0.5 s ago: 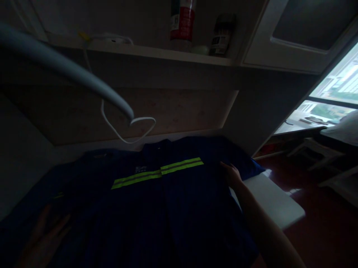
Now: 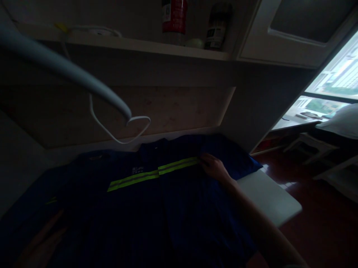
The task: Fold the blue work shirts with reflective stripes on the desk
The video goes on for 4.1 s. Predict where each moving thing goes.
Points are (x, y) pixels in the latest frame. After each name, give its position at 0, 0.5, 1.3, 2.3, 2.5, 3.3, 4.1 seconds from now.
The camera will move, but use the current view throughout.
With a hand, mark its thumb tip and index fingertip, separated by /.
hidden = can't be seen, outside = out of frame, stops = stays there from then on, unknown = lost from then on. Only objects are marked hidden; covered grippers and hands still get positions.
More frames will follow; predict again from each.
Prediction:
navy work shirt with wide reflective stripe: (162, 205) (163, 205) (162, 208) (162, 202) (163, 204) (163, 203) (165, 197)
right hand: (201, 162)/(198, 158) (184, 164)/(185, 157) stops

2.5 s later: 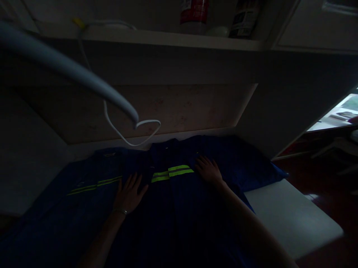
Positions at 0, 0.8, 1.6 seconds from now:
left hand: (146, 187)/(141, 176) (142, 183)/(143, 176) (143, 172)/(141, 166)

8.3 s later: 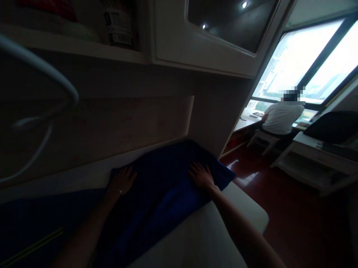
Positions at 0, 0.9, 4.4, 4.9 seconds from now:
blue work shirt with thin reflective stripes: (36, 234) (36, 234) outside outside
left hand: (137, 173)/(135, 167) outside/(137, 260) outside/(1, 264) outside
right hand: (188, 171)/(189, 164) (195, 207)/(194, 195) (137, 176)/(136, 168) (149, 177)/(149, 169)

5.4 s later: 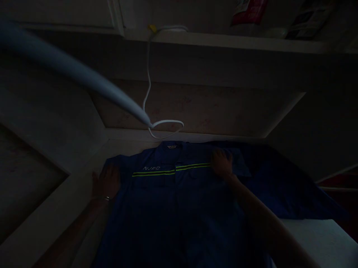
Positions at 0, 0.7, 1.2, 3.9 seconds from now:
blue work shirt with thin reflective stripes: (176, 208) (173, 206) (170, 211) (182, 201)
left hand: (125, 172)/(125, 164) (159, 195)/(158, 181) (123, 186)/(124, 184) (154, 171)/(150, 163)
right hand: (211, 156)/(210, 150) (176, 202)/(172, 187) (173, 217)/(168, 201) unknown

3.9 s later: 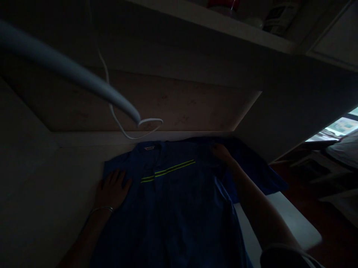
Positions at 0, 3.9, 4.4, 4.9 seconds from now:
blue work shirt with thin reflective stripes: (165, 208) (154, 200) (159, 194) (215, 174)
left hand: (130, 181)/(124, 172) (88, 195)/(87, 198) unknown

